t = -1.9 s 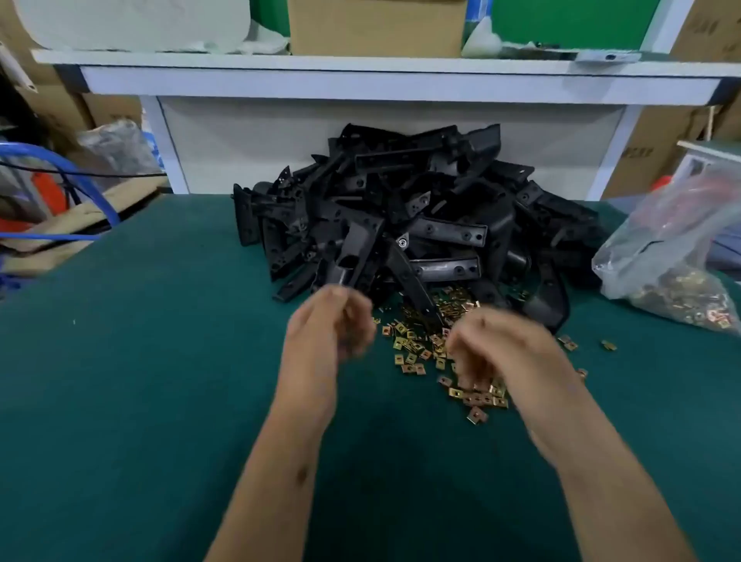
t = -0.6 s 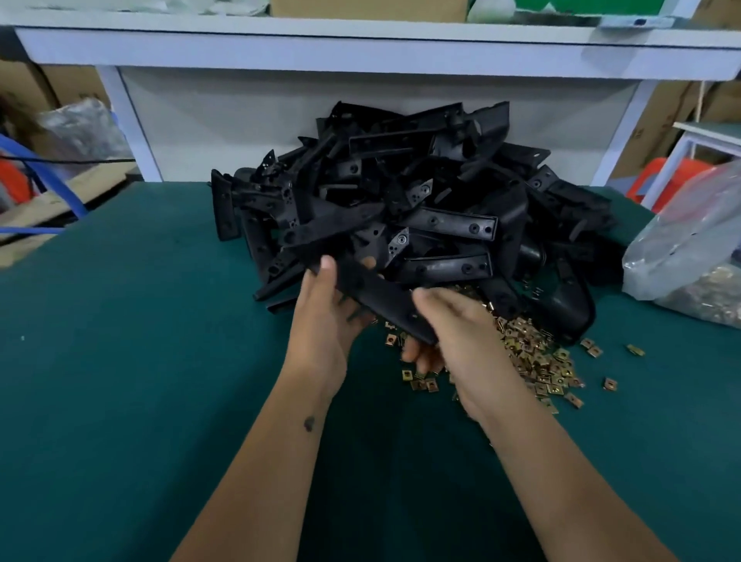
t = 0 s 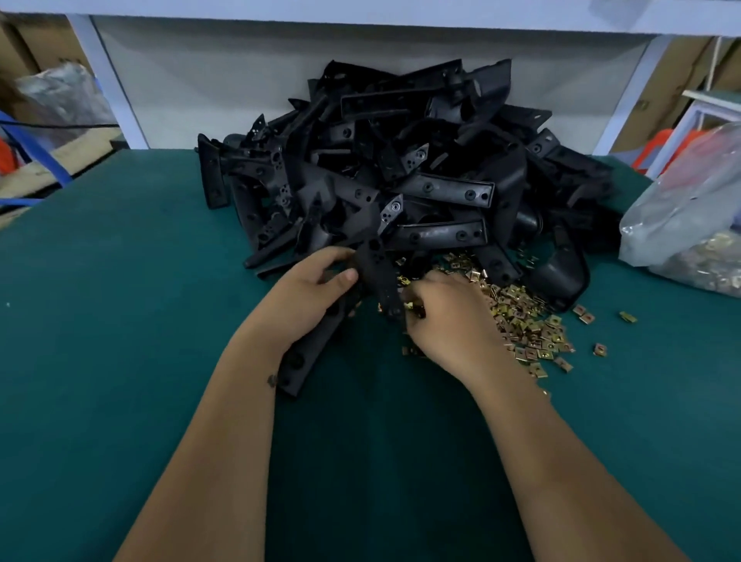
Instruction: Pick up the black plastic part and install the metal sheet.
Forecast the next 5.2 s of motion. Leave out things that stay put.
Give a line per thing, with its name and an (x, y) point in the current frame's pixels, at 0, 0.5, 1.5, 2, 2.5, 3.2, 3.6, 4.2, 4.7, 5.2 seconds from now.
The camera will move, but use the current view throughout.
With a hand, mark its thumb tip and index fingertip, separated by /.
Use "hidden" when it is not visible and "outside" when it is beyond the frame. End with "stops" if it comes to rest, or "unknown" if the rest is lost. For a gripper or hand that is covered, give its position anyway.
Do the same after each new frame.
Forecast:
black angled plastic part: (361, 276) (364, 267) (348, 273) (361, 278) (373, 283) (377, 286) (379, 289) (377, 293) (379, 298) (390, 305)
brass metal clip: hidden hidden hidden (424, 258) (401, 266) (404, 265) (407, 269) (398, 271) (400, 275) hidden
left hand: (353, 268)/(365, 257) (339, 259)/(343, 235) (320, 249)/(330, 236) (335, 253)/(342, 244) (346, 252)/(359, 251) (352, 257)/(358, 262) (357, 253)/(348, 279) (362, 251)/(350, 280) (364, 254)/(349, 289) (367, 254)/(356, 280)
right hand: (397, 306)/(400, 298) (410, 267)/(405, 259) (391, 304)/(384, 298) (426, 260)/(406, 249) (404, 277)/(401, 257) (404, 271)/(409, 264) (410, 273)/(409, 262) (396, 276)/(400, 268) (392, 282)/(393, 277) (394, 285)/(405, 285)

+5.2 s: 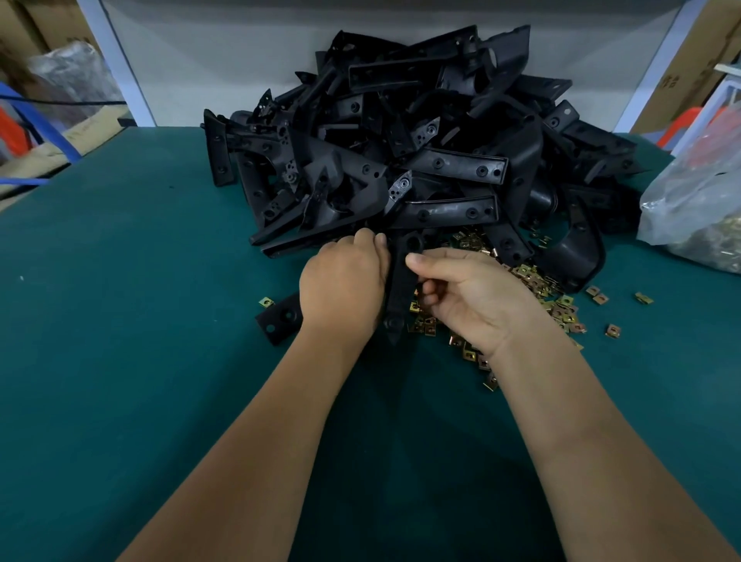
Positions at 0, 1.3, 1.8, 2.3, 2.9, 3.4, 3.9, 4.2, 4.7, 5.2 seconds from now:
black angled plastic part: (396, 284) (215, 212) (310, 252) (361, 258) (350, 243) (351, 243) (351, 246) (352, 248) (356, 249) (357, 251)
brass metal clip: hidden (196, 180) (313, 221) (368, 238) (352, 215) (352, 215) (354, 215) (356, 220) stops
brass metal clip: (266, 302) (266, 302) (324, 280) (382, 258) (367, 250) (371, 247) (368, 251) (369, 251) (370, 258) (368, 262)
left hand: (373, 231)/(362, 257) (165, 189)/(185, 236) (264, 207)/(267, 251) (333, 213)/(328, 256) (326, 204)/(344, 217) (330, 201)/(342, 219) (331, 199)/(335, 214) (329, 200)/(327, 246) (329, 201)/(330, 213) (330, 200)/(333, 208)
right hand: (401, 262)/(411, 261) (286, 321)/(268, 289) (331, 308)/(328, 304) (377, 253)/(386, 245) (370, 250)/(375, 238) (369, 256)/(369, 242) (367, 258)/(366, 249) (360, 260)/(363, 249) (366, 263)/(366, 259) (364, 268)/(366, 263)

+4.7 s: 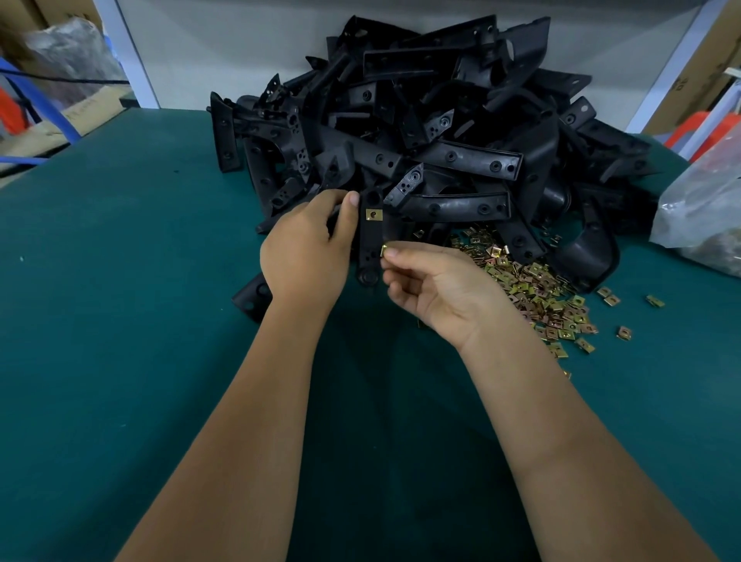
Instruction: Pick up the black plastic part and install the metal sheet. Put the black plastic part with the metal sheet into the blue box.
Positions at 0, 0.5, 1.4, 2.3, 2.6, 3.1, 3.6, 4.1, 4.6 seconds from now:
black angled plastic part: (368, 241) (369, 243) (369, 223) (371, 215) (388, 207) (592, 198) outside outside hidden
brass metal clip: (374, 214) (374, 215) (395, 173) (397, 172) (415, 167) (629, 151) outside hidden hidden
brass metal clip: (383, 250) (381, 254) (429, 204) (423, 208) (442, 200) (680, 186) hidden hidden hidden
left hand: (343, 191)/(342, 203) (346, 189)/(345, 198) (381, 191)/(381, 204) (393, 205)/(383, 206) (387, 208)/(401, 217) (583, 220)/(573, 258) outside outside (539, 275)/(593, 291)
right hand: (380, 256)/(380, 251) (377, 261)/(379, 256) (402, 212)/(408, 196) (404, 211)/(419, 204) (426, 205)/(463, 171) (595, 246)/(573, 247) outside outside (582, 263)/(581, 234)

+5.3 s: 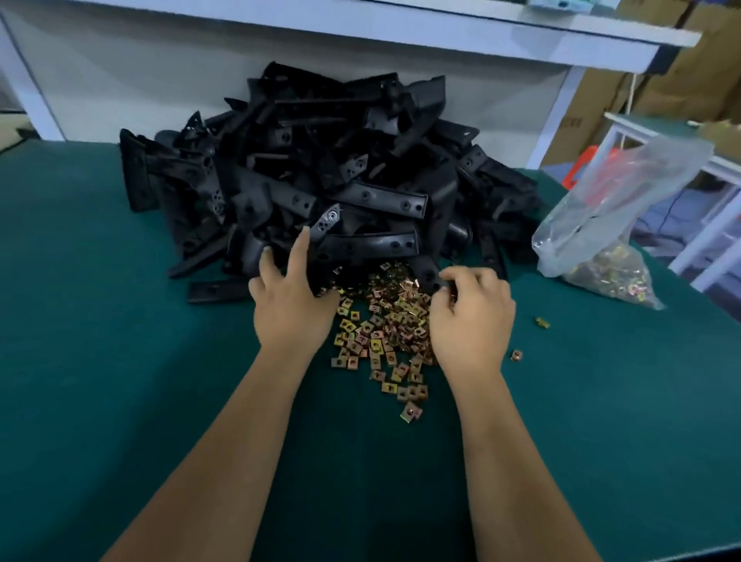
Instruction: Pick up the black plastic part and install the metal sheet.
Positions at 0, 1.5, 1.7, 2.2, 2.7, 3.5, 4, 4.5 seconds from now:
black angled plastic part: (232, 289) (252, 263) (271, 271) (276, 275) (288, 292) (291, 287) (292, 290) (297, 294)
brass metal clip: hidden hidden hidden hidden (363, 266) (351, 265) (354, 263) (347, 268)
left hand: (330, 286)/(305, 232) (266, 263)/(273, 253) (281, 271)/(289, 250) (288, 285)/(306, 274) (295, 263)/(319, 260) (315, 272)/(301, 248) (317, 275)/(306, 250) (326, 283)/(313, 246)
right hand: (448, 286)/(443, 274) (328, 307)/(352, 298) (330, 311)/(338, 299) (353, 288)/(347, 280) (359, 276)/(362, 260) (350, 269)/(349, 268) (356, 265)/(354, 267) (351, 269)/(342, 269)

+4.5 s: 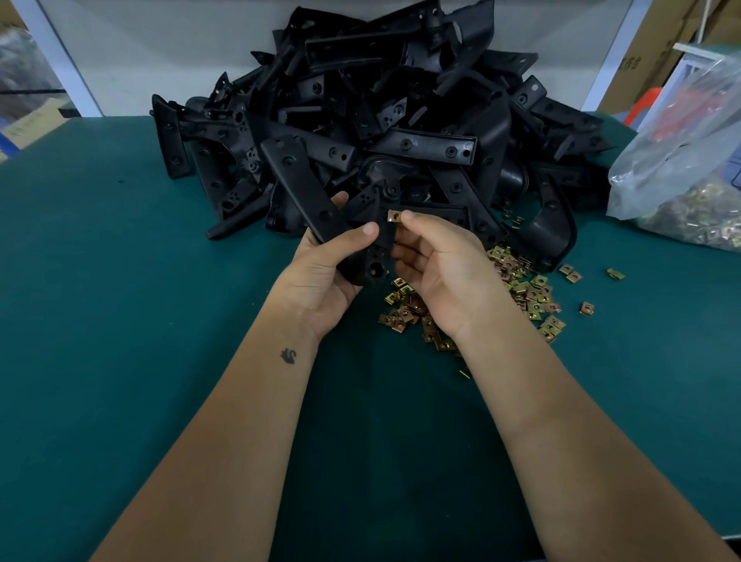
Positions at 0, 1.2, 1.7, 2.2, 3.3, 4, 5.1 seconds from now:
black angled plastic part: (345, 241) (344, 242) (352, 247) (343, 241) (313, 223) (309, 224) (334, 225)
brass metal clip: (395, 216) hidden hidden (386, 216) (338, 194) (336, 190) (368, 189)
left hand: (374, 231)/(356, 194) (378, 236)/(362, 197) (387, 245)/(372, 203) (365, 230)/(359, 203) (324, 218)/(328, 212) (323, 207)/(327, 205) (351, 217)/(350, 201)
right hand: (400, 217)/(389, 217) (391, 227)/(390, 229) (389, 228)/(396, 238) (402, 213)/(386, 220) (403, 229)/(385, 226) (379, 249)/(377, 245) (395, 221)/(394, 220)

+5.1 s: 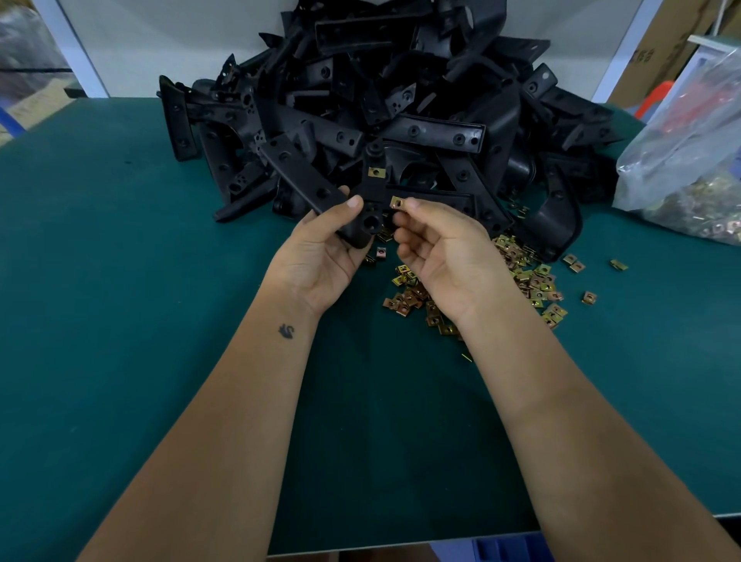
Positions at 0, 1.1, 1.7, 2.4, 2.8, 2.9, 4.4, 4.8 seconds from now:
black angled plastic part: (342, 209) (343, 211) (345, 210) (352, 207) (351, 206) (351, 206) (356, 204) (375, 204)
brass metal clip: (376, 173) (379, 175) (384, 176) (389, 172) (389, 174) (389, 174) (395, 163) (416, 152)
brass metal clip: (397, 203) (393, 215) (391, 215) hidden hidden hidden (412, 199) (443, 179)
left hand: (359, 200)/(358, 185) (365, 208)/(350, 178) (373, 213)/(355, 173) (376, 210)/(362, 176) (379, 209)/(362, 175) (378, 210)/(363, 177) (330, 183)/(343, 180) (323, 184)/(334, 195)
right hand: (402, 206)/(402, 205) (395, 213)/(391, 214) (387, 215)/(386, 217) (391, 211)/(391, 216) (391, 213)/(394, 222) (390, 214)/(394, 224) (400, 202)/(403, 202) (434, 182)/(432, 188)

